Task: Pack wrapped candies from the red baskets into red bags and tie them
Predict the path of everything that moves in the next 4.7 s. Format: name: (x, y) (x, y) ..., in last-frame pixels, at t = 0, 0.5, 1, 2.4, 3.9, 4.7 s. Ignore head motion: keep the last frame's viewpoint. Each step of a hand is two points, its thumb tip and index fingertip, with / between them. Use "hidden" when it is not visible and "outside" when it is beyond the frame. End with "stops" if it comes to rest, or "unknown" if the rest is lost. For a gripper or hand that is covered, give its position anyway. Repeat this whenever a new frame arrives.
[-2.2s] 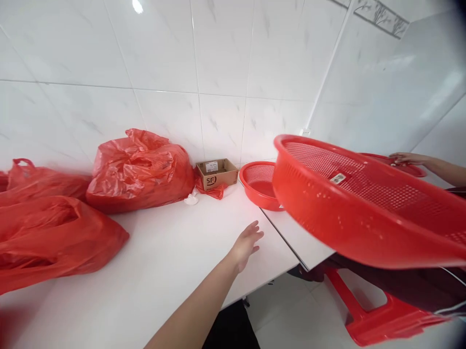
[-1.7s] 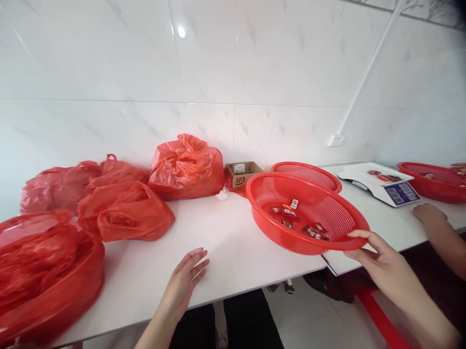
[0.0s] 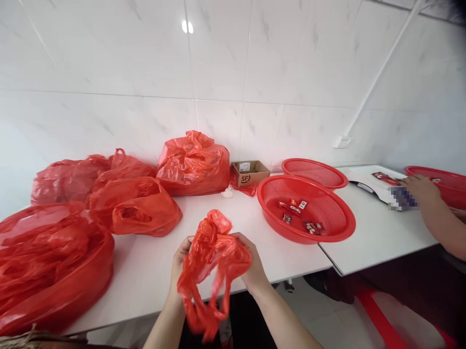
red plastic bag: (211, 267) (231, 244) (227, 262) (209, 264) (242, 267) (242, 257)
red and white wrapped candy: (303, 205) (303, 205) (303, 205) (303, 205) (303, 205) (294, 199)
left hand: (203, 243)/(199, 247) (220, 256)/(213, 240) (199, 260)/(199, 268) unknown
right hand: (228, 244)/(227, 240) (241, 240)/(245, 236) (255, 232)/(256, 226) (253, 271)/(239, 244) (291, 223)/(287, 217) (292, 207)/(289, 207)

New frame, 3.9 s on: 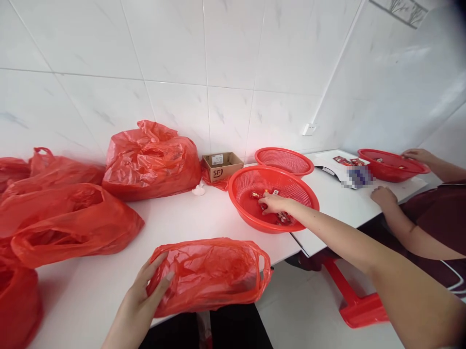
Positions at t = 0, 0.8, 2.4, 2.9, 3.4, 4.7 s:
red plastic bag: (209, 275) (210, 264) stops
red and white wrapped candy: (275, 192) (263, 192) (221, 247) stops
dark red wrapped candy: (256, 196) (258, 196) (225, 262) stops
bunch of red wrapped candies: (283, 216) (283, 216) (281, 214) (278, 207) hidden (212, 262)
left hand: (173, 272)/(167, 254) (174, 261)/(164, 247) (186, 270)/(167, 248) (183, 271)/(166, 249) (183, 271)/(165, 249) (184, 267)/(163, 247)
right hand: (263, 216)/(260, 210) (261, 201)/(259, 200) (285, 227)/(279, 220) (277, 216)/(276, 210) unknown

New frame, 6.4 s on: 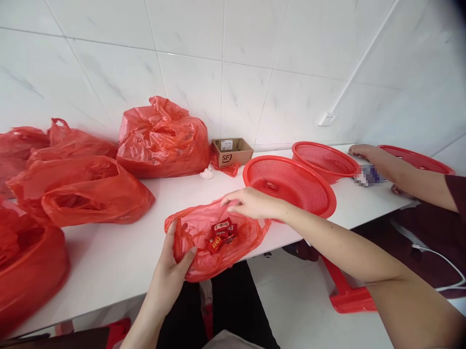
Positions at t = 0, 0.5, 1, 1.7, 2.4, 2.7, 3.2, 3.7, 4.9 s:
red plastic bag: (215, 238) (216, 235) (216, 236) (217, 234) (216, 238) (216, 236) (211, 244) (207, 245) (176, 258)
dark and white wrapped candy: (282, 207) (280, 206) (272, 196) (259, 179) hidden hidden hidden hidden hidden
red wrapped candy: (272, 185) (272, 185) hidden hidden hidden (258, 177) hidden hidden hidden
left hand: (195, 239)/(174, 220) (195, 238)/(175, 219) (191, 238)/(171, 220) (196, 239)/(176, 219) (191, 244)/(171, 223) (192, 243)/(173, 222) (189, 245)/(172, 222) (152, 254)/(149, 234) (200, 198)/(203, 207)
right hand: (231, 205)/(224, 206) (286, 218)/(281, 213) unknown

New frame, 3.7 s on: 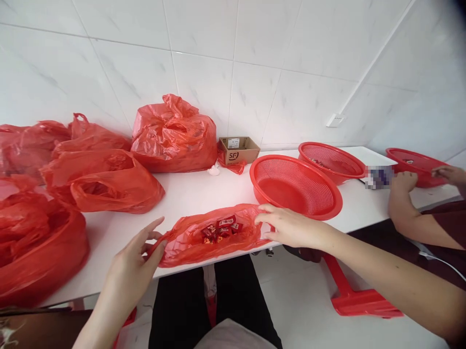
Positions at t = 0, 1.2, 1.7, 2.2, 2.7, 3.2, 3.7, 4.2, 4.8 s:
red plastic bag: (215, 235) (193, 239) (195, 233) (208, 233) (210, 220) (208, 228) (209, 231) stops
left hand: (166, 240)/(162, 223) (215, 187)/(215, 197) (211, 199)/(211, 207) (190, 199)/(204, 188) (194, 252)/(205, 257) (196, 223)/(201, 222) (192, 230)/(199, 224) (200, 224)/(208, 219) (204, 234)/(213, 234)
right hand: (265, 233)/(257, 229) (186, 174)/(183, 166) (207, 195)/(210, 199) (204, 191)/(199, 194) (212, 175)/(216, 182) (220, 205)/(217, 203) (216, 210)/(215, 213) (216, 210)/(212, 212) (217, 199)/(207, 196)

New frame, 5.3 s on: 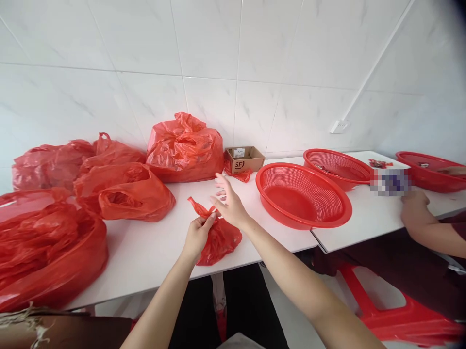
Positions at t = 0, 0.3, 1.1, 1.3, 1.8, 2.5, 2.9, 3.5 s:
red plastic bag: (218, 238) (206, 233) (217, 240) (218, 239) (209, 236) (209, 244) (207, 251) (198, 249)
left hand: (218, 212)/(219, 224) (215, 209)/(220, 219) (206, 213)/(212, 224) (208, 213)/(214, 224) (207, 217)/(209, 214) (206, 224)/(198, 219) (202, 224)/(197, 215) (199, 229)/(204, 224)
right hand: (210, 202)/(214, 178) (203, 243)/(207, 221) (204, 243)/(204, 236) (215, 206)/(206, 210) (221, 206)/(228, 222) (209, 226)/(210, 226) (207, 229)/(210, 228) (205, 232)/(207, 229)

